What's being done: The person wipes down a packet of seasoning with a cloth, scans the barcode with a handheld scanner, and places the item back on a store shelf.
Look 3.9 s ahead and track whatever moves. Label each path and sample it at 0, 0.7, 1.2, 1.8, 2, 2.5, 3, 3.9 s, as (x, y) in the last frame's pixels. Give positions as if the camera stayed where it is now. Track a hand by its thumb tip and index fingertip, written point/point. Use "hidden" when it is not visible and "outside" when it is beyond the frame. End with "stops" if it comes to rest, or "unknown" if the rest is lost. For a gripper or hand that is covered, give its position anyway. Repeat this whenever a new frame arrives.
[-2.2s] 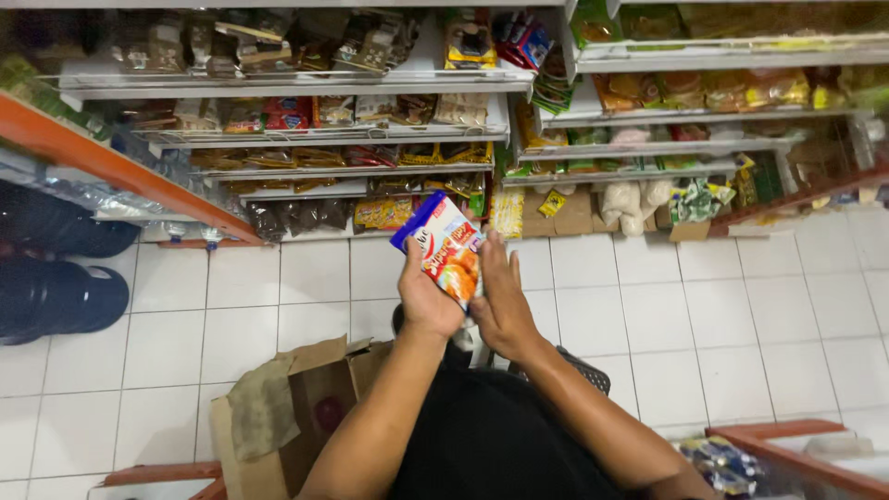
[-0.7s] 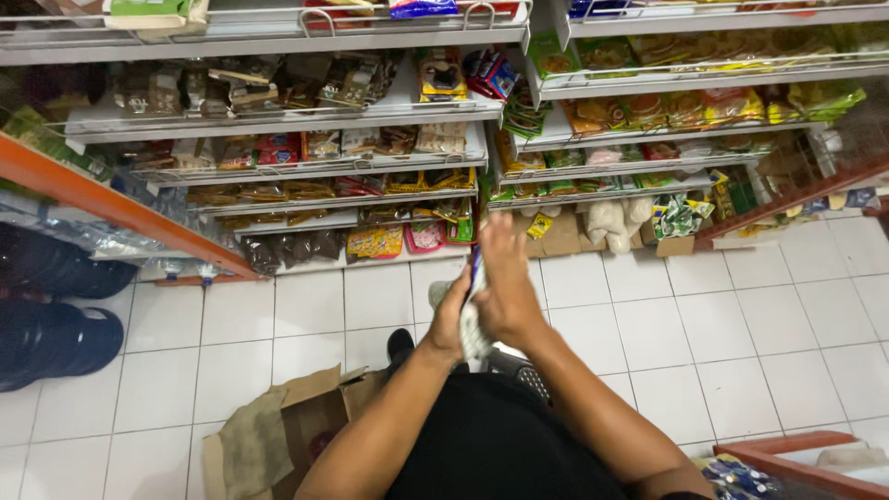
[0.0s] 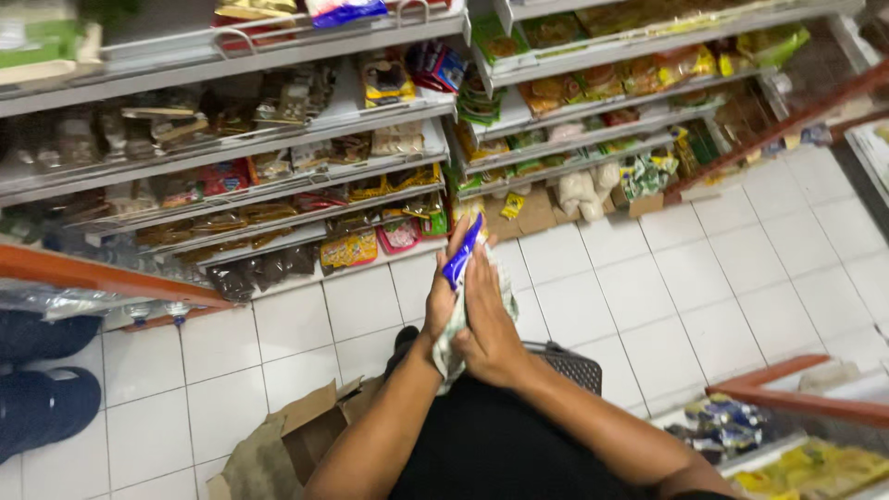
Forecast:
blue and white Kobe seasoning packet: (464, 254) (423, 213) (427, 221) (411, 230) (424, 251) (470, 227) (634, 214) outside
green and white checked cloth: (465, 322) (450, 262) (420, 274) (440, 284) (459, 288) (492, 281) (635, 255) outside
left hand: (440, 254)/(471, 224) (384, 229)/(424, 186) (404, 210)/(444, 201) (407, 217)/(425, 205) (416, 231)/(441, 222) (465, 208)/(488, 206) (643, 200)/(655, 210) outside
right hand: (464, 318)/(478, 245) (394, 286)/(407, 215) (427, 238)/(441, 189) (451, 256)/(446, 253) (468, 261)/(460, 256) (494, 258)/(484, 271) (645, 235)/(629, 233) outside

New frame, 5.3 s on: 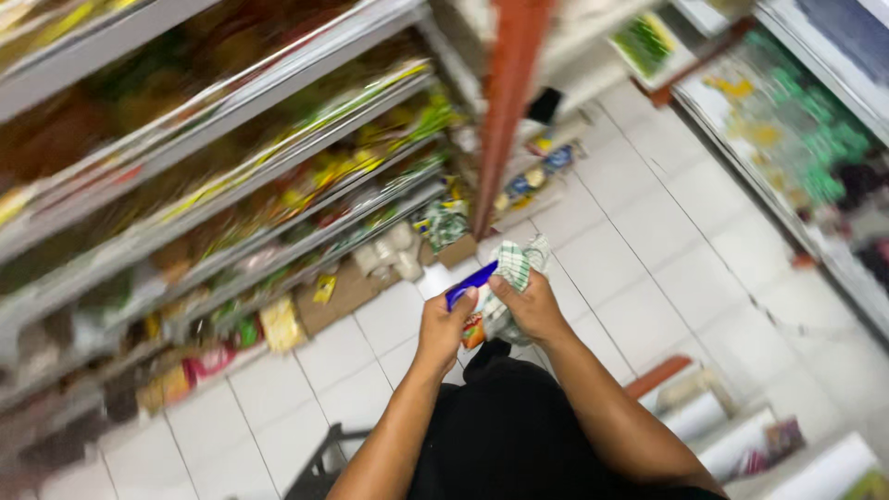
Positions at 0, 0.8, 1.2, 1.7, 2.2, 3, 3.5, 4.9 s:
blue and white Kobe seasoning packet: (472, 301) (289, 421) (256, 392) (235, 345) (236, 404) (189, 491) hidden outside
green and white checked cloth: (511, 285) (260, 392) (232, 364) (237, 323) (149, 460) outside outside outside
left hand: (470, 289)/(481, 291) (264, 421)/(271, 398) (233, 397)/(232, 380) (210, 395)/(204, 353) (227, 419)/(207, 394) outside/(177, 465) outside outside
right hand: (495, 278)/(489, 280) (264, 370)/(281, 369) (232, 340)/(254, 349) (208, 314)/(238, 324) (237, 422)/(190, 433) outside outside outside

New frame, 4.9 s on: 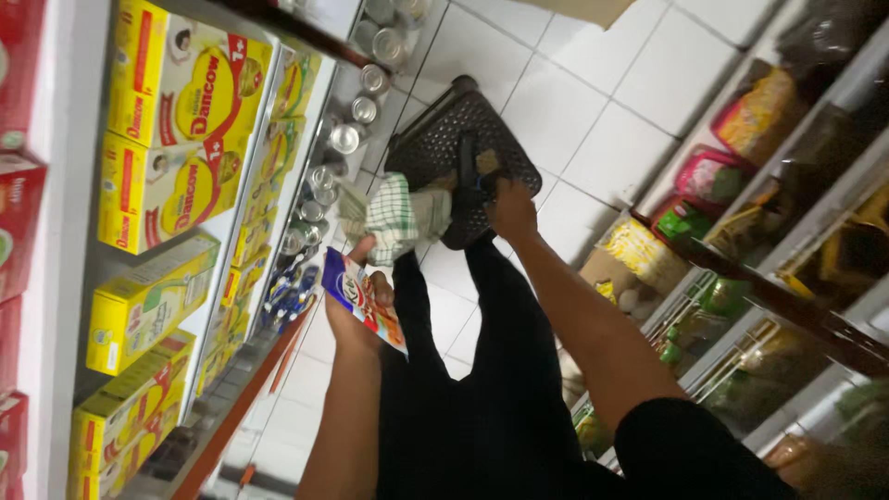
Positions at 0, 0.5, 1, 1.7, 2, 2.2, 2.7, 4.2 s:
blue and white Kobe seasoning packet: (364, 300) (407, 308) (460, 224) (503, 190) (486, 185) (499, 191) (461, 169) (378, 257)
green and white checked cloth: (393, 218) (413, 224) (422, 201) (490, 287) stops
black handheld barcode scanner: (469, 167) (470, 161) (529, 236) (556, 279) (557, 307) (571, 296) (528, 262) (502, 180)
left hand: (330, 257)/(372, 243) (376, 261)/(418, 256) (430, 196)/(451, 204) (463, 160)/(497, 153) (434, 179)/(468, 153) (456, 172)/(498, 145) (425, 136)/(467, 121) (353, 236)/(379, 243)
right hand: (484, 195)/(488, 181) (465, 199)/(461, 182) (529, 259)/(540, 256) (553, 331)/(560, 301) (544, 356)/(553, 320) (553, 344)/(568, 315) (521, 312)/(534, 282) (483, 200)/(505, 186)

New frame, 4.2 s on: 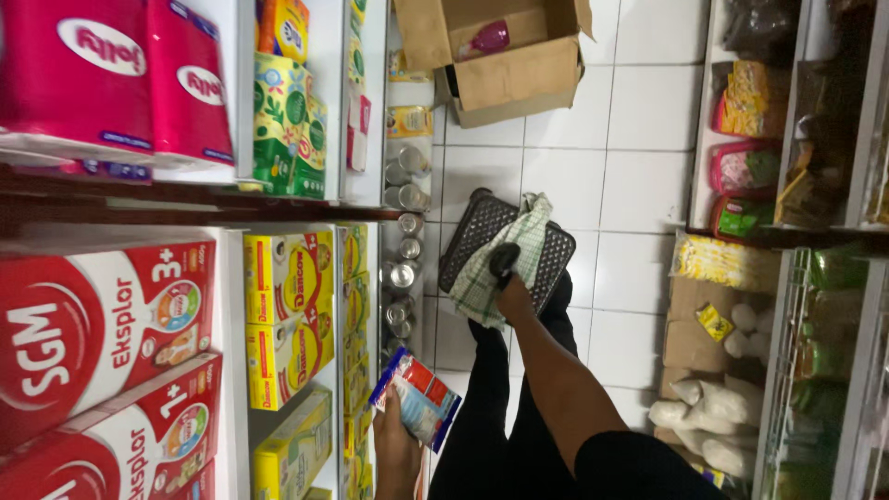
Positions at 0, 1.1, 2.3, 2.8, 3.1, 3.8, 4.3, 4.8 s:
blue and white Kobe seasoning packet: (417, 400) (589, 358) outside hidden hidden outside outside outside
black handheld barcode scanner: (504, 264) (482, 311) (482, 311) hidden hidden hidden hidden hidden
left hand: (387, 389)/(413, 384) (595, 334)/(597, 327) outside outside unknown
right hand: (493, 288)/(510, 268) (600, 391)/(591, 374) outside unknown

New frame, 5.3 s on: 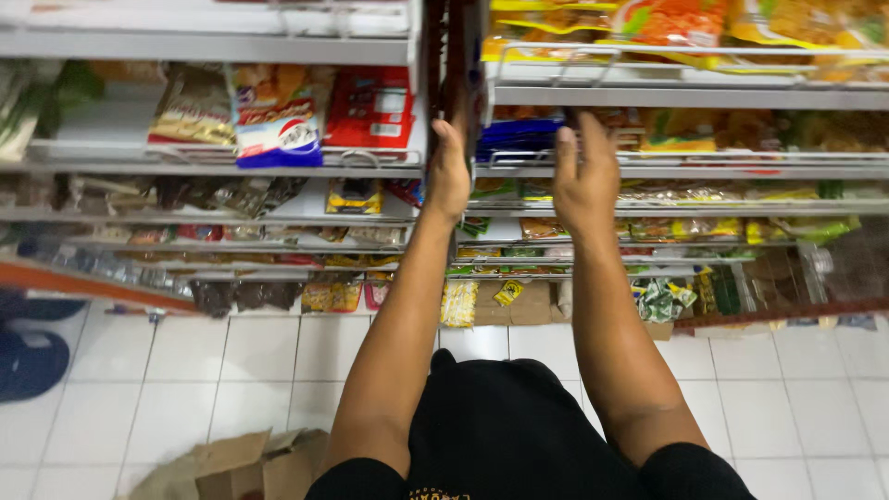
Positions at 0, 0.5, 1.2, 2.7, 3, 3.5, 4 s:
blue and white Kobe seasoning packet: (276, 114) (276, 114) (261, 131) (503, 258) (516, 260) (528, 260) (554, 272)
left hand: (439, 126)/(461, 94) (348, 247)/(378, 200) (266, 173)/(289, 183) (473, 249)/(486, 240) (484, 255)/(492, 244) (493, 251)/(501, 244) (519, 262)/(527, 257)
right hand: (565, 128)/(573, 111) (455, 255)/(450, 242) (318, 247)/(319, 240) (570, 174)/(580, 156) (563, 172)/(576, 151) (650, 165)/(655, 161) (663, 184)/(678, 167)

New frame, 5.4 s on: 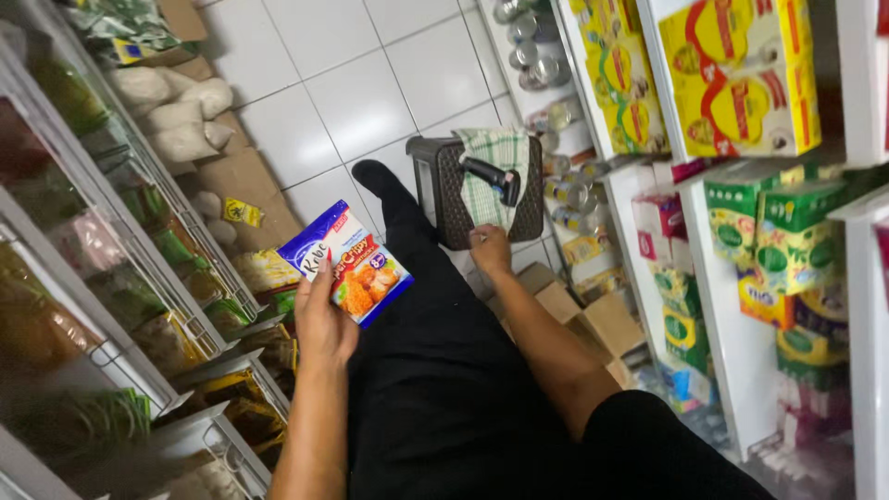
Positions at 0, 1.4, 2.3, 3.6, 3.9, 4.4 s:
blue and white Kobe seasoning packet: (346, 262) (387, 248) (383, 241) (192, 234) (168, 316) (171, 364)
green and white checked cloth: (493, 174) (493, 174) (526, 161) (217, 199) (129, 253) (100, 319)
black handheld barcode scanner: (492, 178) (449, 202) (489, 204) hidden hidden hidden
left hand: (321, 266)/(330, 248) (373, 249)/(378, 239) (367, 239)/(374, 228) (199, 246)/(203, 186) (151, 355)/(132, 285) (160, 404)/(108, 353)
right hand: (466, 229)/(469, 229) (443, 213)/(462, 198) (545, 176)/(560, 168) (276, 264)/(213, 223) (195, 314)/(108, 273) (198, 361)/(90, 359)

